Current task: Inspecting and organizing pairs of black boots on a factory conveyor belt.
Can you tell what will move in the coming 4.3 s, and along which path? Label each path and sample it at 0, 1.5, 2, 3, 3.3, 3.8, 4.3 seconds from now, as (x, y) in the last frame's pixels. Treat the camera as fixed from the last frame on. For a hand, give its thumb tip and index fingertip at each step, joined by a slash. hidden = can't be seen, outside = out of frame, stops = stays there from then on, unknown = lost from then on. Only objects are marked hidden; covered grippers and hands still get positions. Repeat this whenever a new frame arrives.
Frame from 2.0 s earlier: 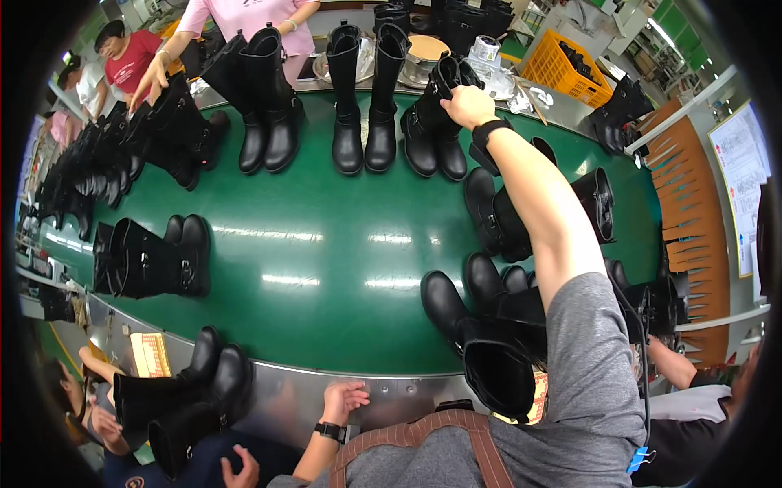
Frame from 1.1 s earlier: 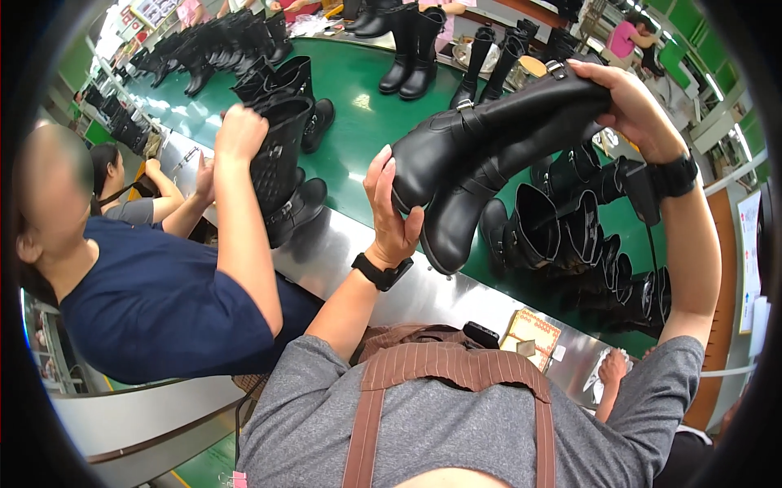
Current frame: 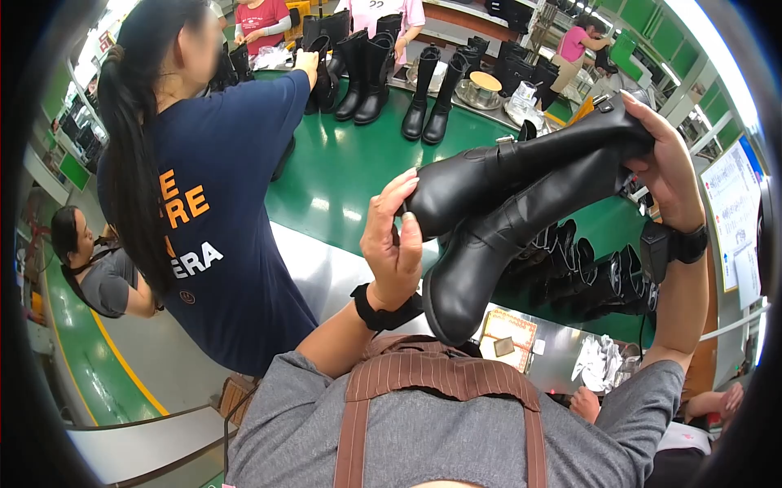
pair of black buckled boots: (513, 201) (471, 113) (462, 132) stops
tall black quilted boot: (509, 171) (509, 171) (509, 171) (438, 249) (419, 263) (397, 294) (406, 289)
tall black quilted boot: hidden (530, 171) (530, 171) (486, 240) (482, 273) (513, 303) (533, 313)
left hand: (406, 233)/(399, 207) (381, 279)/(384, 286) (366, 294)/(372, 303) (451, 304)/(430, 240) (400, 297)/(402, 266) (412, 328)/(394, 302) (409, 316)/(407, 296)
right hand: (628, 94)/(620, 102) (484, 92)/(487, 81) (534, 185)/(538, 154) (464, 265)/(481, 246) (497, 301)/(506, 258) (518, 334)/(524, 309) (521, 353)/(529, 335)

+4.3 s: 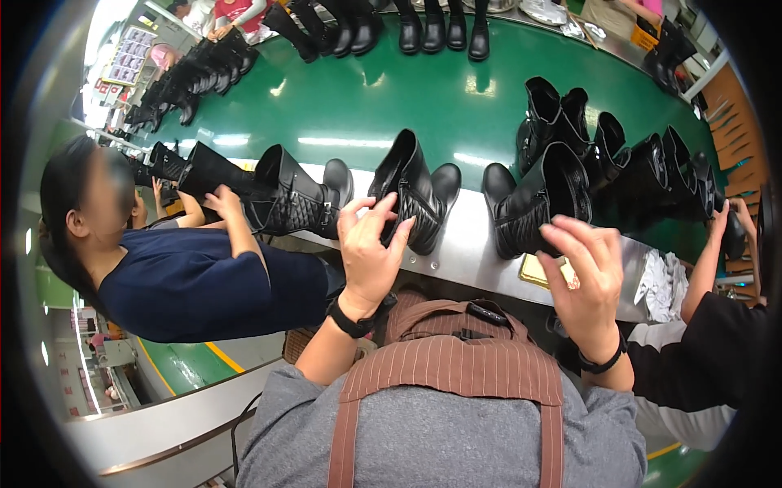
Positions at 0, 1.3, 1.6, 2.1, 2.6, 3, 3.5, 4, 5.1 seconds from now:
tall black quilted boot: (411, 195) (434, 213) (434, 206) (446, 220) (434, 208) (419, 208) (429, 203) (410, 212) (410, 212)
tall black quilted boot: (535, 201) (535, 201) (535, 201) (535, 201) (535, 201) (535, 201) (535, 201) (554, 211) (549, 219)
left hand: (407, 222)/(396, 199) (415, 223)/(407, 218) (400, 264)/(420, 260) (398, 307)/(405, 301) (421, 243)/(344, 223) (441, 261)/(431, 244) (438, 251)/(430, 250) (459, 275)/(449, 274) (566, 202)/(560, 196)
right hand: (543, 261)/(547, 235) (459, 237)/(464, 236) (449, 236)/(459, 175) (462, 178)/(453, 175) (452, 248)/(456, 239) (448, 245)/(451, 253) (455, 255)/(443, 267) (524, 268)/(541, 248) (594, 239)/(601, 229)

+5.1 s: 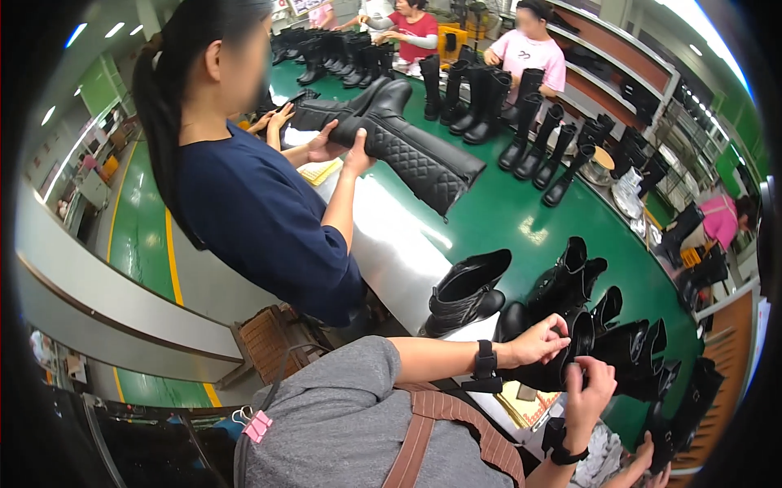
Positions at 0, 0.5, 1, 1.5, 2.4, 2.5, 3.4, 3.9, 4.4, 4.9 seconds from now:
tall black quilted boot: (468, 295) (468, 295) (468, 295) (468, 295) (468, 295) (468, 295) (468, 295) (438, 288) (426, 289) (456, 268)
tall black quilted boot: (550, 345) (551, 350) (547, 343) (546, 336) (530, 346) (530, 352) (532, 349) (524, 356) (554, 380) (442, 332)
left hand: (567, 340)/(564, 335) (549, 335)/(547, 330) (571, 344)/(557, 344) (520, 339)/(520, 348) (487, 349)/(497, 333) (491, 353)/(493, 342) (508, 350)/(501, 359) (429, 339)/(423, 328) (462, 341)/(465, 340) (467, 340)/(476, 307)
right hand: (574, 371)/(582, 367) (564, 363)/(567, 362) (559, 368)/(568, 361) (537, 359)/(543, 350) (546, 408)/(576, 394) (522, 400)/(539, 388) (476, 368)/(485, 360) (483, 372)/(480, 365) (479, 361)/(495, 351) (536, 344)/(524, 329)

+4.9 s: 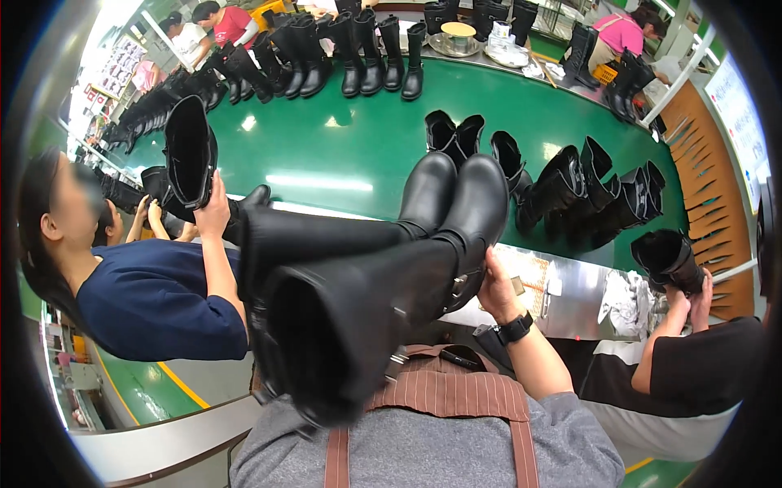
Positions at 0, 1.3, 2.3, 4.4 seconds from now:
tall black quilted boot: (348, 238) (407, 150) (429, 171) (457, 74)
tall black quilted boot: (391, 293) (493, 149) (493, 179) (482, 54)
left hand: (407, 297)/(396, 258) (370, 250)/(404, 235) (386, 247)/(427, 238) (383, 219)/(390, 232)
right hand: (490, 248)/(469, 240) (531, 252)/(500, 237) (491, 287)/(518, 233) (497, 30)/(506, 30)

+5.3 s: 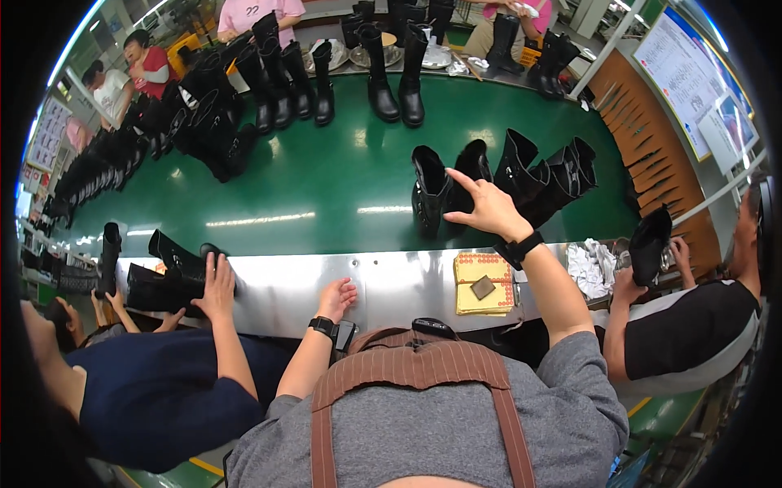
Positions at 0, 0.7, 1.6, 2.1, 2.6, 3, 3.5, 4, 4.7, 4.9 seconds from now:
tall black quilted boot: (429, 189) (395, 240) (347, 293) (350, 292) (344, 294) (351, 288) (340, 289) (341, 291) (347, 288) (350, 285)
tall black quilted boot: (468, 174) (438, 223) (438, 283) (438, 283) (438, 283) (457, 265) stops
left hand: (342, 279)/(348, 280) (407, 302)/(367, 252) (357, 328)/(323, 302) (366, 354)/(369, 341) (353, 322)/(348, 319) (348, 308)/(342, 306) (375, 335)/(331, 311) (372, 319)/(361, 310) (376, 312)/(366, 303) (370, 319)/(352, 311)
right hand: (453, 218)/(453, 171) (422, 271)/(437, 258) (433, 342)/(412, 315) (360, 250)/(354, 259) (379, 285)/(381, 259) (485, 254)/(491, 223) (423, 322)/(417, 307) (372, 305)/(379, 310) (374, 297)/(373, 294) (415, 321)/(422, 323)

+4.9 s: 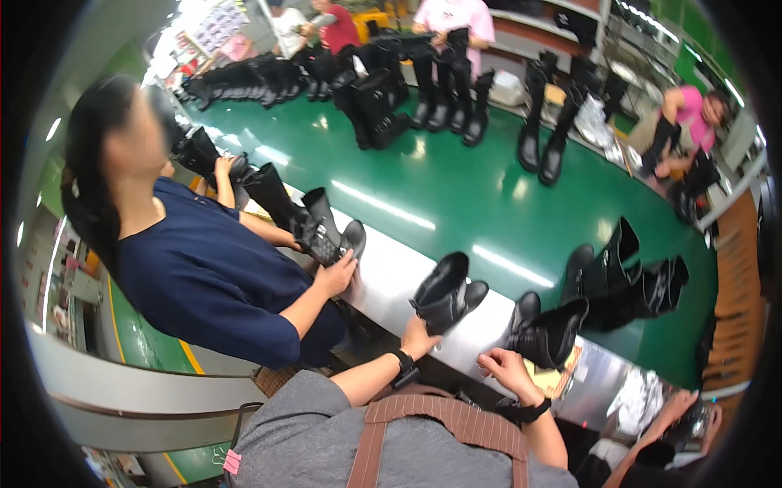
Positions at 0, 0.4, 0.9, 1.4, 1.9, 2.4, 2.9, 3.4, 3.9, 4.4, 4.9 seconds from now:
tall black quilted boot: (446, 295) (439, 291) (439, 291) (439, 291) (439, 291) (420, 281) (428, 272) (492, 342) (475, 248) stops
tall black quilted boot: (544, 332) (543, 329) (532, 338) (542, 335) (535, 333) (544, 325) (559, 331) (532, 390) (527, 260) (522, 263) (531, 261)
left hand: (439, 336)/(428, 321) (477, 345)/(480, 337) (496, 338)/(495, 340) (520, 343)/(510, 355) (427, 352)/(416, 334) (451, 312)/(454, 303) (465, 322)/(471, 305) (457, 290)/(479, 294) (436, 294)/(461, 294) (430, 299)/(453, 298) (431, 302)/(457, 298)
right hand: (480, 357)/(483, 363) (510, 363)/(525, 356) (499, 362)/(507, 351) (497, 360)/(507, 351) (499, 358)/(502, 351) (494, 337)/(498, 326) (494, 348)/(497, 331) (525, 342)/(505, 327) (534, 324)/(516, 312) (532, 323)/(514, 312) (533, 332)/(515, 318)

